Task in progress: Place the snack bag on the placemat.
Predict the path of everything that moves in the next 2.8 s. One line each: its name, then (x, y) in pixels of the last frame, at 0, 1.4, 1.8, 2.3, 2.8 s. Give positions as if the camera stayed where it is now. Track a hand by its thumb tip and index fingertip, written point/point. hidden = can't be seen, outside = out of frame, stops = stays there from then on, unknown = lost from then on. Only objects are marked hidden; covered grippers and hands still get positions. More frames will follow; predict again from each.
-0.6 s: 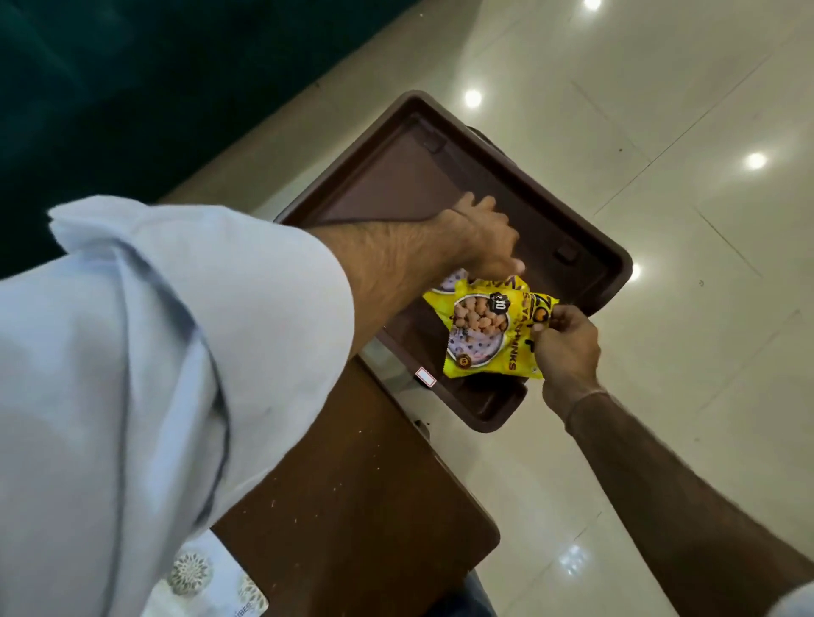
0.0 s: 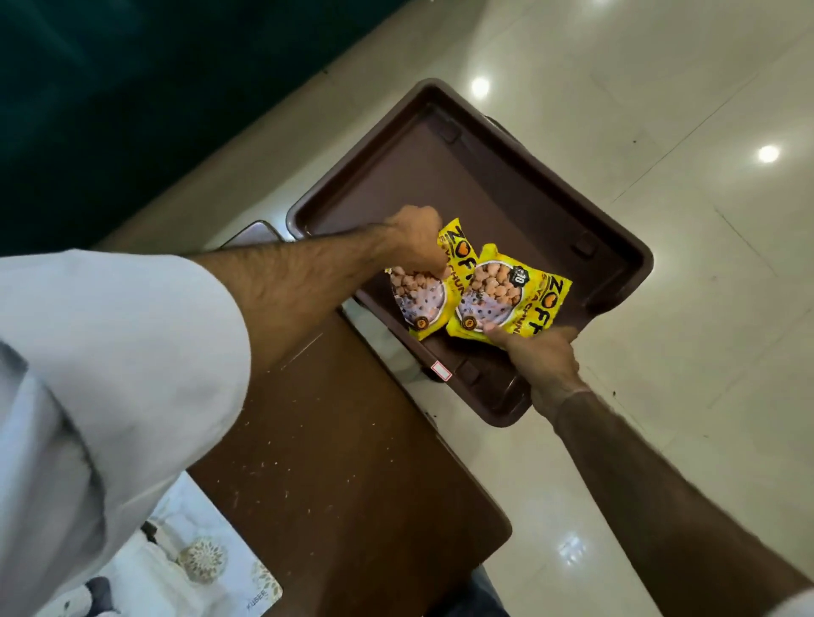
yellow Zoff snack bag: (430, 282) outside outside outside outside
yellow Zoff snack bag: (509, 299) (5, 474) (125, 570) (134, 584) (117, 598)
left hand: (446, 276)/(429, 249) outside outside outside outside
right hand: (482, 322)/(540, 332) outside/(10, 450) (107, 563)/(113, 545) (115, 578)/(121, 552) (95, 590)/(95, 509)

